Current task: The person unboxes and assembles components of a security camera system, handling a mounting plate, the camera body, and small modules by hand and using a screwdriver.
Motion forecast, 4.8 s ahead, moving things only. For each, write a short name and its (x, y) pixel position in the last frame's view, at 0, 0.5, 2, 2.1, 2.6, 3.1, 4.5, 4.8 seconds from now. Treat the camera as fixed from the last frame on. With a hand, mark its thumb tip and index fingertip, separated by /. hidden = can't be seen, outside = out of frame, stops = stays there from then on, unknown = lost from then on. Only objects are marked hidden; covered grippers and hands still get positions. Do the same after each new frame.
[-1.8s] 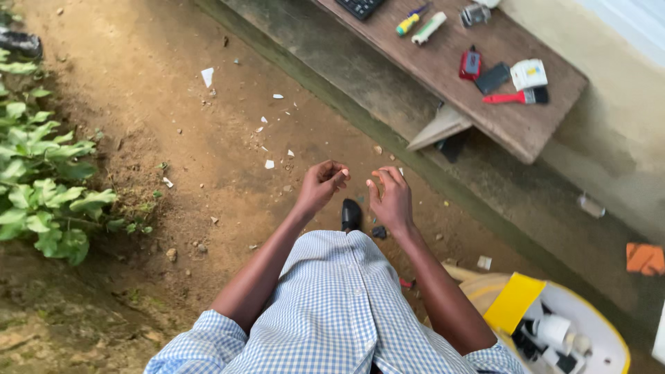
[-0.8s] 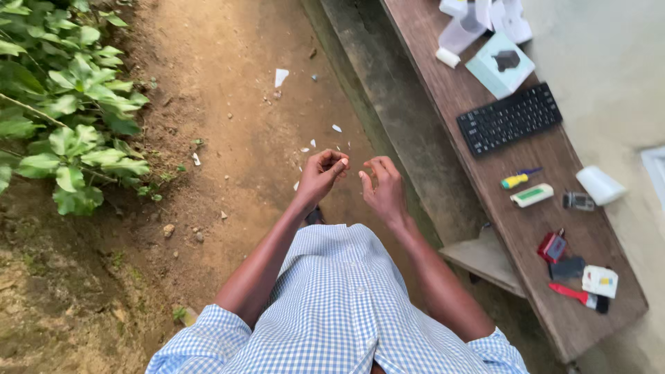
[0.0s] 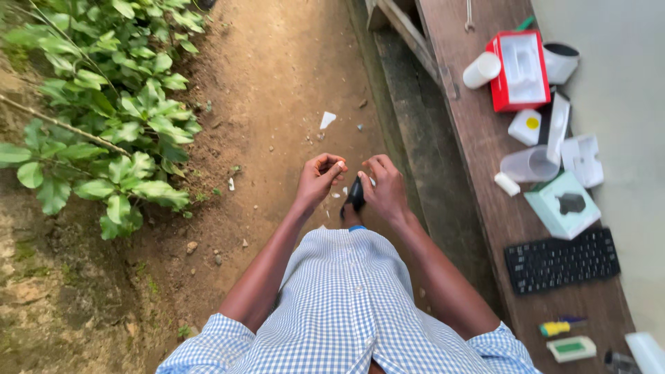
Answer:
white square socket faceplate: hidden hidden outside outside outside outside outside (398, 80)
left hand: (341, 164)/(343, 162) (381, 74)/(384, 75) outside outside outside outside outside (394, 65)/(389, 70)
right hand: (361, 174)/(365, 166) (404, 78)/(407, 68) outside outside outside outside (436, 17)/(433, 23) (390, 93)/(390, 97)

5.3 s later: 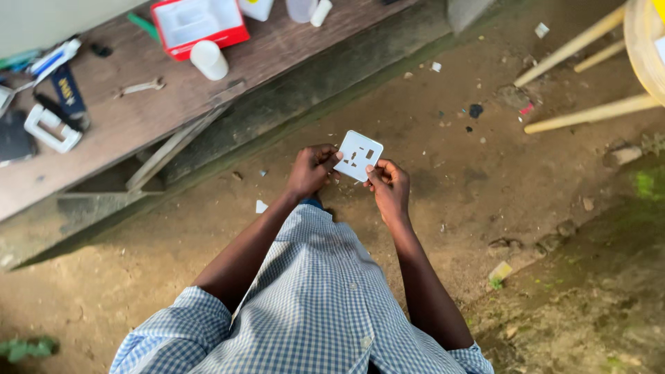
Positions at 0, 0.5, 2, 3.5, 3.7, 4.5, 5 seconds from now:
white square socket faceplate: (359, 156) (419, 116) (634, 153) outside outside outside outside
left hand: (340, 155)/(342, 159) (403, 109)/(402, 114) (628, 140)/(615, 144) outside outside outside outside
right hand: (368, 168)/(368, 166) (426, 131)/(426, 130) (637, 166)/(631, 167) outside outside outside outside

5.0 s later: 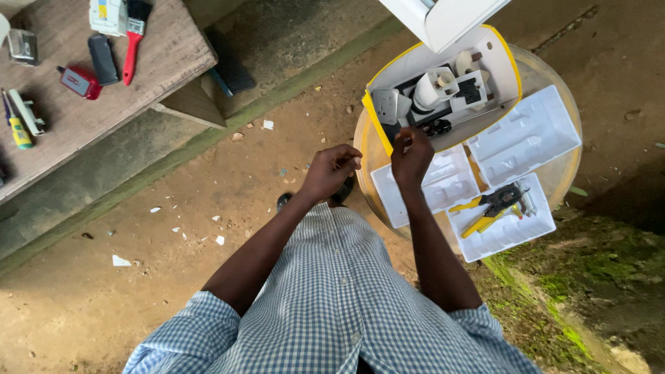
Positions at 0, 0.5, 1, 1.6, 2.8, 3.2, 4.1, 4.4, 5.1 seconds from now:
left hand: (358, 163)/(359, 157) (347, 160)/(348, 161) (269, 186)/(271, 183) (160, 256)/(167, 252) (73, 188)/(80, 184) (70, 144)/(77, 141) (10, 109)/(19, 107) (11, 110)/(21, 107) (36, 116)/(45, 111)
right hand: (402, 135)/(401, 131) (369, 163)/(370, 160) (277, 186)/(277, 180) (160, 273)/(159, 268) (74, 190)/(74, 186) (74, 138)/(74, 133) (40, 95)/(28, 70) (47, 97)/(35, 70) (25, 103)/(32, 73)

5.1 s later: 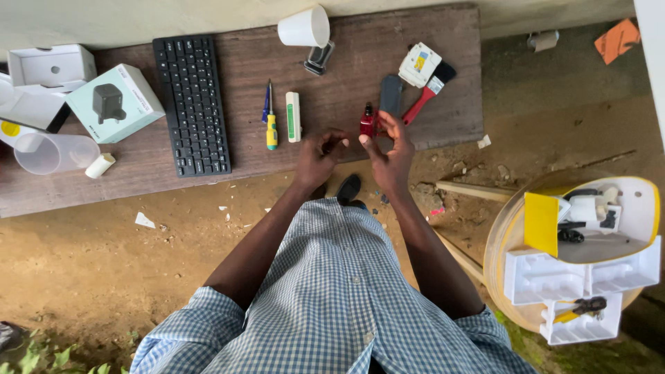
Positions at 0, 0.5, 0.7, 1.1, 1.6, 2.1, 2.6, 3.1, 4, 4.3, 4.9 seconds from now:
red perfume bottle: (368, 124) (406, 161) (432, 196) (454, 268) (480, 324) (512, 323) (570, 323) (594, 335) (657, 296) (642, 259) (633, 244)
left hand: (346, 143)/(346, 137) (397, 177)/(405, 158) (427, 219)/(438, 194) (453, 295)/(468, 276) (481, 343)/(493, 338) (516, 328)/(525, 322) (572, 321)/(581, 320) (584, 317)/(589, 314) (647, 325)/(646, 319) (656, 322)/(654, 316) (649, 316)/(646, 310)
right hand: (361, 136)/(382, 113) (405, 180)/(429, 156) (435, 218)/(464, 196) (462, 290)/(483, 281) (499, 356)/(509, 351) (536, 352)/(537, 350) (596, 347)/(604, 348) (608, 350)/(610, 350) (664, 302)/outside (650, 267)/(647, 268) (632, 253)/(634, 255)

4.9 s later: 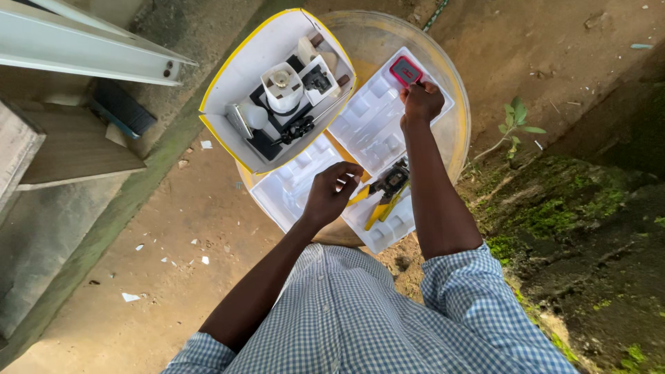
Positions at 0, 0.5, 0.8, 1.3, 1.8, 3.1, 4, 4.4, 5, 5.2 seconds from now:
left hand: (359, 178)/(360, 171) (364, 186)/(368, 178) (367, 194)/(373, 186) (379, 207)/(384, 198) (346, 235)/(350, 228) (188, 358)/(188, 349) (136, 372)/(136, 363) outside/(93, 371) (24, 333)/(27, 325) outside
right hand: (411, 83)/(417, 84) (414, 99)/(419, 94) (405, 151)/(406, 149) (404, 191)/(404, 187) (369, 222)/(368, 217) (207, 345)/(208, 339) (144, 357)/(145, 354) (99, 372)/(100, 368) (26, 322)/(28, 320) outside

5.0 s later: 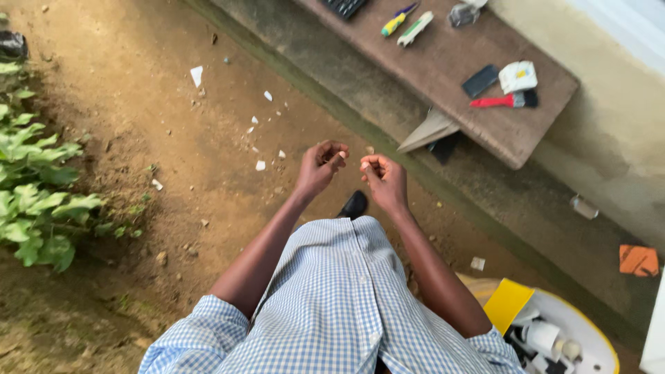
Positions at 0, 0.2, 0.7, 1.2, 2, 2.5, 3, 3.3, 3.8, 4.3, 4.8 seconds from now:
clear perfume bottle with black label: (463, 15) (463, 15) (463, 15) (463, 15) (461, 10) (465, 13) (459, 28) (450, 38) (443, 80) (424, 151) (374, 265)
left hand: (343, 154)/(346, 150) (377, 127)/(379, 124) (418, 87)/(422, 83) (430, 16)/(432, 8) outside outside (424, 3)/(429, 1) (425, 16)/(429, 14) (434, 42)/(439, 41) (433, 134)/(434, 139) (383, 257)/(385, 252)
right hand: (364, 164)/(362, 162) (399, 136)/(397, 134) (438, 95)/(434, 96) (441, 31)/(462, 22) outside/(474, 8) (452, 2)/(464, 17) (447, 18)/(461, 21) (440, 31)/(467, 28) (444, 76)/(458, 68) (429, 155)/(459, 145) (376, 283)/(398, 273)

